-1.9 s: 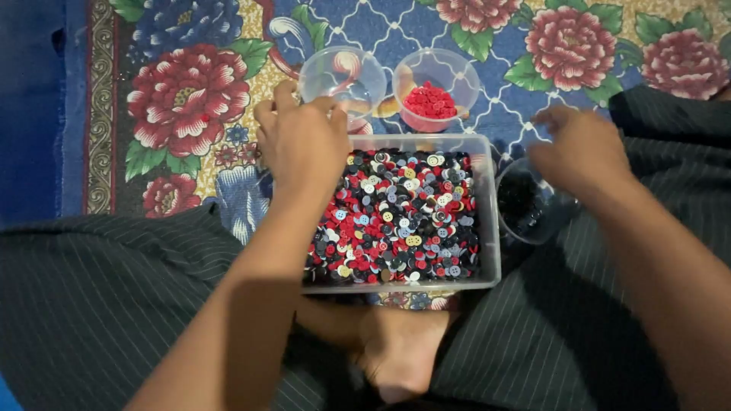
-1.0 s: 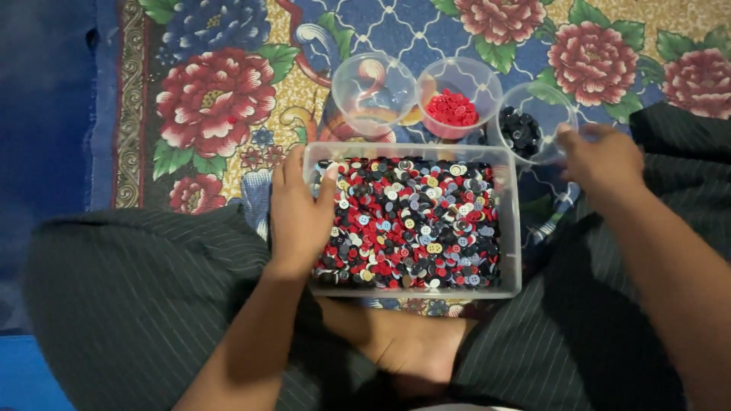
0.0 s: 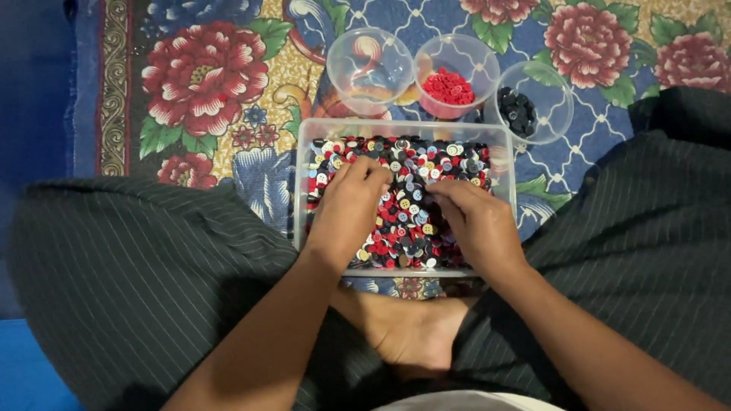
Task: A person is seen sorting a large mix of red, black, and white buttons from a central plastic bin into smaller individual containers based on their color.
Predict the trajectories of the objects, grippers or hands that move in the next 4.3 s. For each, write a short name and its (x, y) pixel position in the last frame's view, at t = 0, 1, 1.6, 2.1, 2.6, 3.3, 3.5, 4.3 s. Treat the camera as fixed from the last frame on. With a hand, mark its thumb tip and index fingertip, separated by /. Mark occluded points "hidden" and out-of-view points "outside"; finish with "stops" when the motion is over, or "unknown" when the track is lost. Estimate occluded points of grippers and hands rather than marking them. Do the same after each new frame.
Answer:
left hand: (386, 187)/(388, 183) (386, 195)/(390, 183) (387, 194)/(389, 172) (391, 175)/(398, 166) (393, 192)/(397, 177) (405, 179)/(410, 187) (406, 186)/(394, 187) (401, 187)/(401, 186)
right hand: (439, 198)/(426, 190) (445, 186)/(443, 163) (468, 182)/(455, 174) (428, 177)/(437, 172) (451, 183)/(454, 174) (462, 170)/(456, 170) (424, 192)/(431, 183) (421, 187)/(419, 173)

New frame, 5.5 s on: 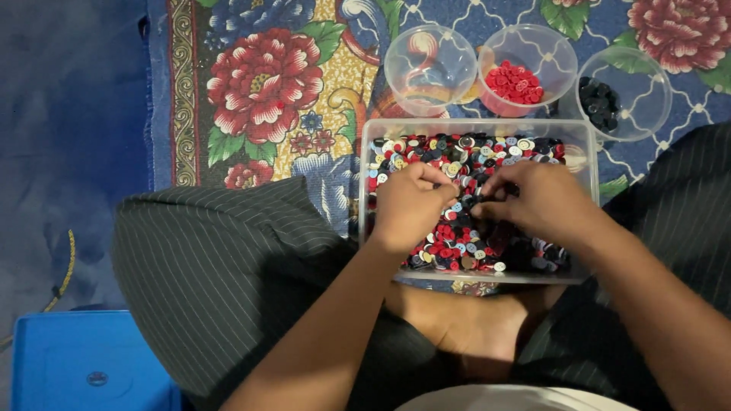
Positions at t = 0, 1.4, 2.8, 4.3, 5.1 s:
left hand: (451, 194)/(449, 189) (457, 205)/(457, 208) (476, 219)/(467, 206) (465, 198)/(461, 194) (456, 197)/(455, 196)
right hand: (482, 218)/(490, 201) (504, 237)/(514, 237) (526, 236)/(511, 227) (525, 204)/(514, 202) (479, 221)/(487, 213)

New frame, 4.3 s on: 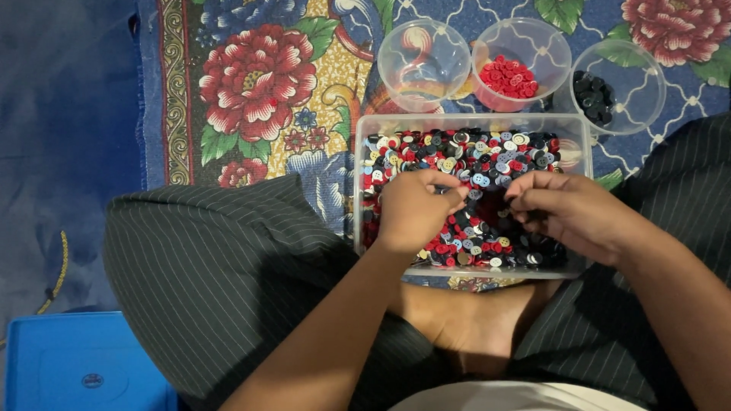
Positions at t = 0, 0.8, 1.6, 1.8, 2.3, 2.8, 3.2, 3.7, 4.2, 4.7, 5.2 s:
handful of black buttons: hidden hidden hidden hidden hidden hidden (514, 212) (509, 211) (540, 166) (598, 110) hidden
left hand: (462, 195)/(458, 191) (453, 194)/(452, 193) (448, 193)/(437, 208) (449, 189)/(444, 197) (447, 193)/(458, 209) (440, 202)/(448, 203) (441, 188)/(455, 186) (430, 208)/(446, 188) (459, 193)/(475, 191) (480, 176)/(490, 171) (487, 177)/(494, 175)
right hand: (523, 201)/(511, 199) (477, 218)/(484, 210) (492, 212)/(483, 213) (507, 207)/(502, 206) (514, 223)/(505, 227) (508, 230)/(498, 232) (520, 204)/(513, 205) (523, 205)/(508, 200) (567, 154)/(552, 152) (641, 109)/(617, 87) (591, 111)/(592, 100)

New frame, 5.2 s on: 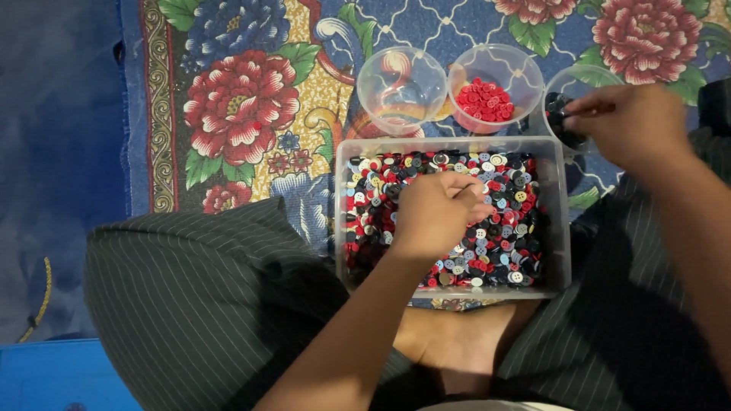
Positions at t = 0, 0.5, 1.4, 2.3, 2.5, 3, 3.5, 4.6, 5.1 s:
left hand: (474, 194)/(481, 191) (457, 197)/(467, 193) (483, 186)/(485, 207) (470, 199)/(471, 213) (471, 199)/(472, 213) (473, 201)/(474, 218) (472, 196)/(472, 216) (577, 118)/(577, 114) (443, 244)/(439, 237)
right hand: (577, 125)/(578, 114) (563, 115)/(575, 109) (583, 135)/(591, 131) (587, 136)/(592, 134) (591, 126)/(605, 122) (579, 138)/(585, 135) (596, 134)/(617, 134) (517, 218)/(533, 214) (515, 201)/(508, 187)

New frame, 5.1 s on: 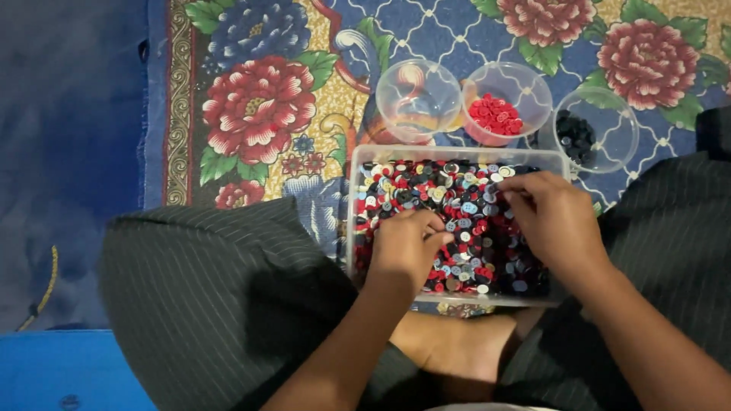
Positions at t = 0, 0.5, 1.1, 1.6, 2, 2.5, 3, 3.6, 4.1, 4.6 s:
left hand: (444, 240)/(441, 233) (449, 219)/(443, 222) (439, 233)/(442, 221) (443, 232)/(432, 229) (438, 230)/(438, 223) (436, 234)/(432, 229) (445, 224)/(436, 227) (432, 229)/(428, 220) (431, 220)/(433, 216) (437, 212)/(442, 225)
right hand: (513, 200)/(507, 187) (456, 244)/(454, 233) (599, 139)/(615, 135) (471, 246)/(459, 224) (468, 246)/(454, 232) (499, 209)/(488, 213) (484, 219)/(476, 217) (466, 216)/(474, 217) (491, 202)/(489, 223) (464, 218)/(464, 213)

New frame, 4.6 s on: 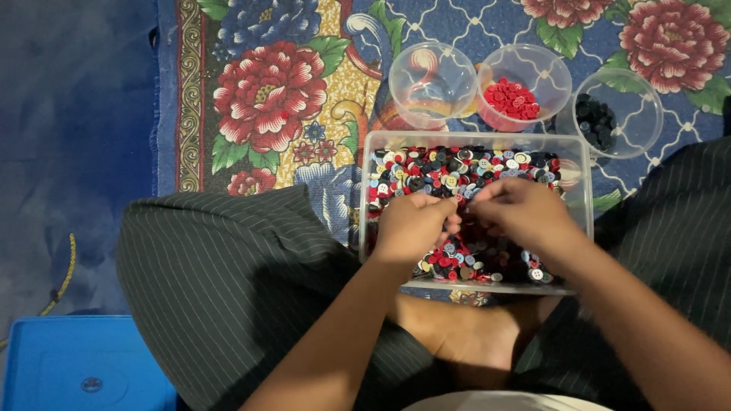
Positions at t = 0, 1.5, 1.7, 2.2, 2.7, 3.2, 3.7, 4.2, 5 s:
left hand: (451, 204)/(456, 217) (439, 218)/(435, 216) (436, 214)/(441, 211) (454, 206)/(440, 191) (467, 207)/(459, 209) (449, 202)/(438, 202) (448, 202)/(435, 187) (462, 197)/(458, 210) (447, 206)/(454, 201)
right hand: (478, 210)/(477, 206) (485, 192)/(494, 178) (485, 199)/(496, 195) (520, 188)/(523, 180) (491, 193)/(501, 190) (506, 198)/(504, 195) (505, 198)/(509, 202) (538, 171)/(532, 164) (509, 188)/(500, 191)

